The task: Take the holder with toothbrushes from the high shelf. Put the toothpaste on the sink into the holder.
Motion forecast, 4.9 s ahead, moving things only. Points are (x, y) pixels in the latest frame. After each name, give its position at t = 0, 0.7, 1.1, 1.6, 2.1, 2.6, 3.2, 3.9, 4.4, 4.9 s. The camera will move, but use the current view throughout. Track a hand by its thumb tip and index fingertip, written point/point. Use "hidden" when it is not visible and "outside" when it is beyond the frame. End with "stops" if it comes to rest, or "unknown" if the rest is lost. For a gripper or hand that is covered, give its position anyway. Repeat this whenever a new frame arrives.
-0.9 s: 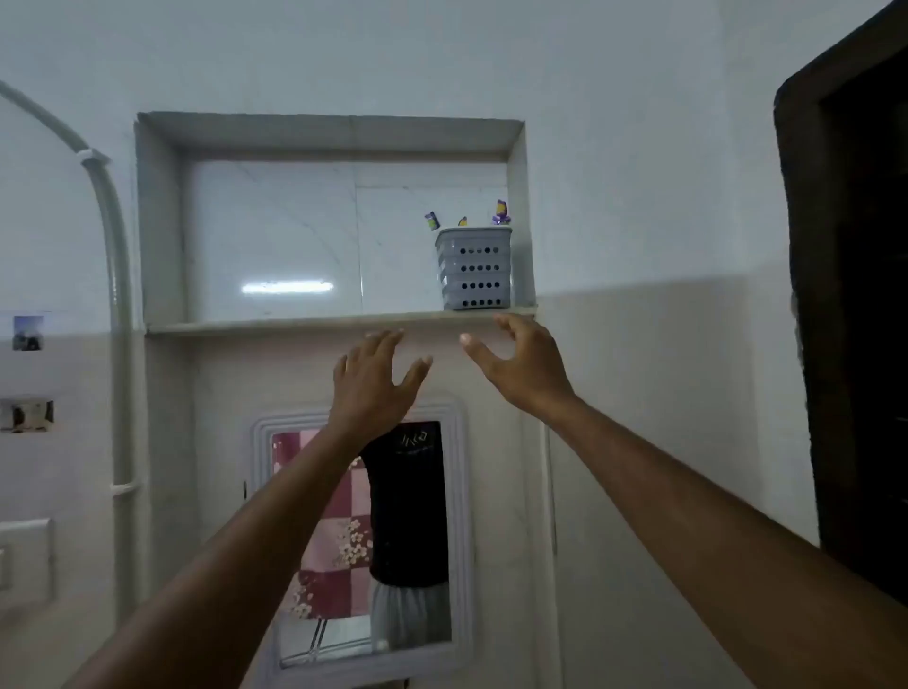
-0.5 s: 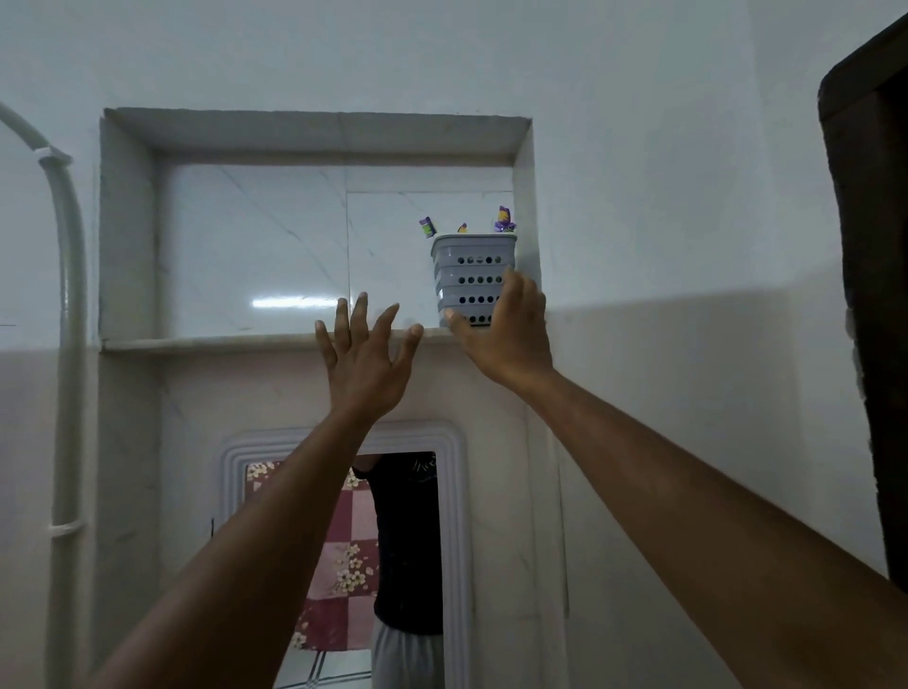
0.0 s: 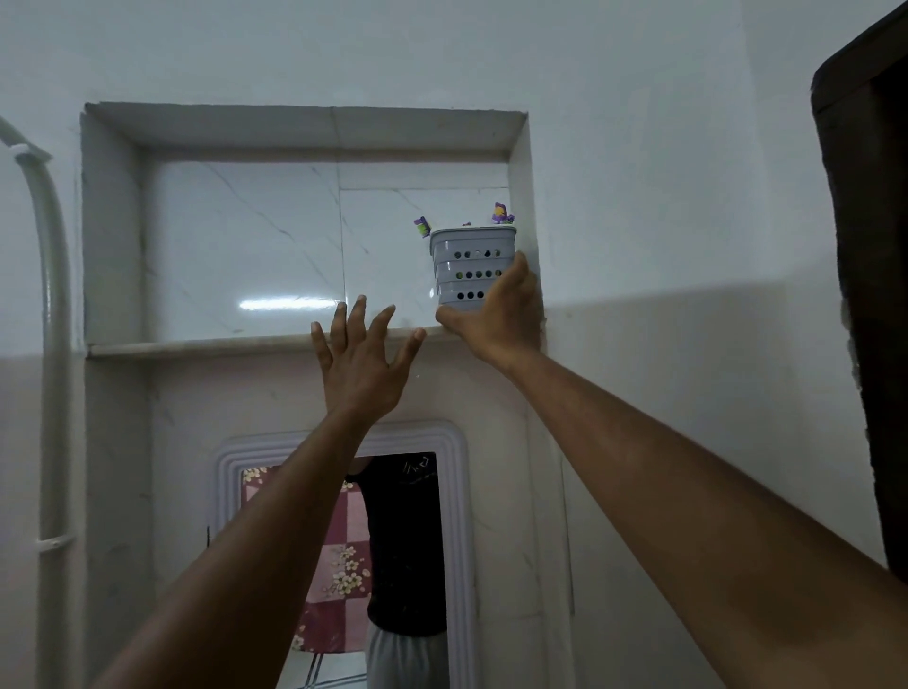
gray perforated toothbrush holder: (474, 270) (498, 447) outside outside outside outside outside outside outside outside
left hand: (418, 331)/(389, 305) (414, 473)/(385, 434) outside outside outside outside outside outside outside outside
right hand: (436, 312)/(518, 257) (444, 449)/(544, 392) outside outside outside outside outside outside outside outside

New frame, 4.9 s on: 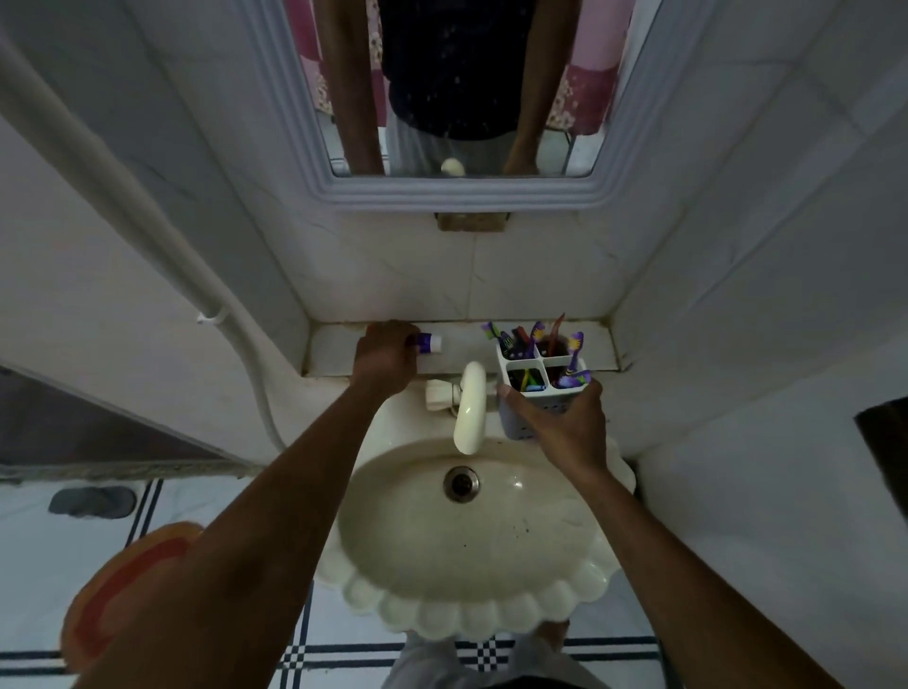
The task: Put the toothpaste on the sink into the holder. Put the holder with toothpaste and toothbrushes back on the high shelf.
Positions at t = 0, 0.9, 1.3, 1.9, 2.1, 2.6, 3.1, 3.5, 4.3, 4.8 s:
gray perforated toothbrush holder: (542, 388) (543, 389) (551, 394) (553, 395) (553, 394) (548, 388) (632, 304) outside hidden hidden
red toothpaste tube: (553, 342) (577, 352) (598, 363) (606, 361) (606, 359) (593, 352) (762, 255) hidden hidden hidden
red and purple toothpaste tube with white cap: (404, 342) (463, 330) (523, 361) (534, 371) (535, 378) (532, 374) (620, 264) outside hidden hidden
left hand: (412, 345)/(414, 331) (485, 323)/(478, 298) (516, 362)/(514, 339) (530, 358)/(529, 344) (521, 346)/(525, 348) (507, 319)/(501, 313) (545, 277)/(522, 243) outside unknown
right hand: (504, 390)/(562, 372) (507, 394)/(563, 378) (511, 398)/(570, 381) (513, 397)/(575, 378) (512, 396)/(574, 378) (507, 403)/(583, 366) (585, 305)/(686, 266) outside unknown

